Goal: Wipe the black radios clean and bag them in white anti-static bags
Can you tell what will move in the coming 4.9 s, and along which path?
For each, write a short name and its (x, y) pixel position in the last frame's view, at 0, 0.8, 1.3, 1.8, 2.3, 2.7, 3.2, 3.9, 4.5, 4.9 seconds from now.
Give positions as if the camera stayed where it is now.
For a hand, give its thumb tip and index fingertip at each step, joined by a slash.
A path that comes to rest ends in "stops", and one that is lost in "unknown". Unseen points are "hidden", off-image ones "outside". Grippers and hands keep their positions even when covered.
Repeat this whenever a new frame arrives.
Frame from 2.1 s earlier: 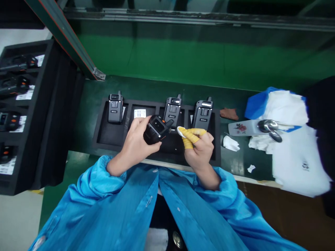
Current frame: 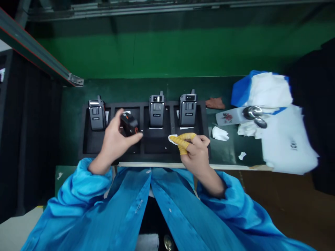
black radio: (157, 111) (157, 111) (156, 139) (159, 149) (158, 149) (155, 145) (153, 146) (159, 108) (156, 110) (156, 110)
black radio: (188, 110) (188, 110) (188, 110) (188, 110) (188, 110) (188, 110) (188, 110) (188, 110) (188, 110) (197, 125)
small white wipe: (173, 139) (180, 138) (181, 135) (164, 149) (161, 144) (176, 135) (160, 143) (226, 137) (247, 112) (249, 112)
right hand: (183, 144)/(169, 139) (187, 144)/(177, 139) (188, 141)/(180, 134) (180, 150)/(166, 152) (172, 147)/(160, 150) (191, 142)/(175, 140) (173, 144)/(158, 146) (243, 149)/(229, 134) (274, 120)/(254, 122) (264, 118)/(245, 110)

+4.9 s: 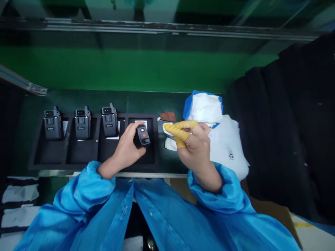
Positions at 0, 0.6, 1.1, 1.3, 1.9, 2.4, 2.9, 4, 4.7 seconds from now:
black radio: (142, 137) (142, 151) (137, 156) (136, 158) (133, 157) (140, 126) (138, 128) stops
small white wipe: (167, 128) (152, 144) (148, 154) (140, 154) (163, 149) (185, 126) (149, 120) (138, 121) (140, 116)
left hand: (140, 145)/(144, 124) (137, 157)/(146, 140) (132, 163)/(141, 147) (132, 164)/(140, 148) (130, 163)/(139, 145) (144, 127)/(138, 101) (137, 159)/(139, 146) stops
right hand: (179, 134)/(163, 127) (162, 148)/(147, 147) (161, 157)/(143, 155) (157, 158)/(139, 155) (176, 158)/(162, 153) (203, 136)/(193, 130) (156, 124)/(149, 122) (141, 122)/(139, 124) (141, 119)/(141, 120)

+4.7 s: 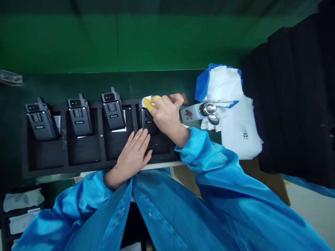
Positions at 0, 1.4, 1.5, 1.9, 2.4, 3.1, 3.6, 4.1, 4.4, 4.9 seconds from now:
small white wipe: (147, 102) (167, 122) (196, 112) (203, 100) (109, 99) (121, 96) (117, 97) (115, 96) (124, 104) (117, 117)
left hand: (149, 148)/(151, 135) (149, 148)/(150, 134) (149, 148)/(151, 136) (126, 146)/(126, 132) (122, 144)/(124, 130) stops
right hand: (150, 105)/(147, 106) (177, 126)/(169, 125) (198, 119)/(189, 118) (204, 102)/(200, 107) (114, 99)/(114, 104) (126, 97)/(123, 100) (121, 99)/(121, 102) (118, 101)/(117, 102) (130, 107)/(130, 111) (119, 122)/(120, 122)

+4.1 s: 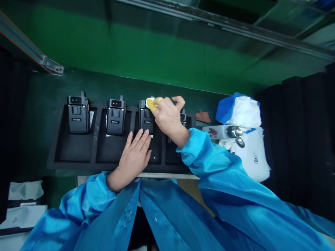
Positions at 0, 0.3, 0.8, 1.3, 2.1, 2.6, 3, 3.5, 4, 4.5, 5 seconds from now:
small white wipe: (150, 102) (156, 112) (149, 123) (154, 123) (113, 105) (113, 106) (121, 101) (129, 108) (113, 122) (118, 124) (120, 127)
left hand: (148, 149)/(151, 137) (149, 149)/(151, 137) (148, 150)/(150, 138) (148, 150)/(150, 139) (120, 148)/(121, 135) (120, 148)/(122, 133) (120, 148)/(122, 134) (120, 148)/(122, 135) (120, 149)/(120, 137) stops
right hand: (153, 108)/(148, 108) (163, 115)/(159, 118) (153, 128)/(150, 128) (158, 128)/(153, 128) (117, 105)/(118, 110) (117, 108)/(117, 112) (126, 103)/(122, 103) (134, 113)/(133, 118) (119, 127)/(120, 131) (122, 128)/(122, 132) (125, 128)/(123, 131)

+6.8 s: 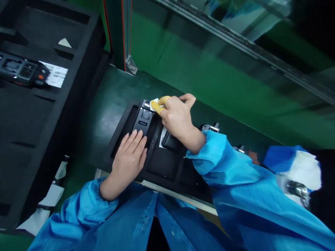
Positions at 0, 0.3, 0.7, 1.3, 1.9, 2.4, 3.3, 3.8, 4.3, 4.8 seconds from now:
small white wipe: (154, 105) (150, 103) (146, 103) (149, 107) (139, 121) (144, 124) (183, 128) (281, 192) (252, 198) (256, 203)
small white wipe: (248, 186) (248, 186) (248, 186) (248, 186) (248, 186) (248, 186) (248, 186) (248, 186) (248, 186) (267, 193)
right hand: (156, 106)/(153, 111) (155, 105)/(152, 112) (151, 105)/(147, 110) (157, 110)/(151, 112) (146, 125)/(143, 127) (147, 127)/(147, 133) (191, 134)/(180, 132) (283, 199)/(270, 184) (258, 205)/(246, 191) (274, 207)/(262, 196)

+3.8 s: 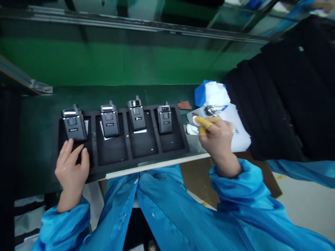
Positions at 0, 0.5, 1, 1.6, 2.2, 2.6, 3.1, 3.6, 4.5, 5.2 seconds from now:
small white wipe: (197, 121) (196, 136) (197, 138) (197, 138) (197, 138) (197, 138) (197, 138) (197, 138) (197, 138) hidden
small white wipe: (192, 130) (192, 130) (198, 127) (218, 105) (169, 107) (169, 106) (164, 108) (165, 122) (199, 100) (135, 106)
right hand: (200, 125)/(194, 120) (202, 139)/(193, 134) (206, 133)/(198, 131) (222, 114)/(213, 115) (172, 110)/(168, 116) (173, 111)/(168, 116) (169, 112)/(163, 115) (172, 126)/(166, 130) (204, 108)/(195, 108) (141, 108)/(138, 111)

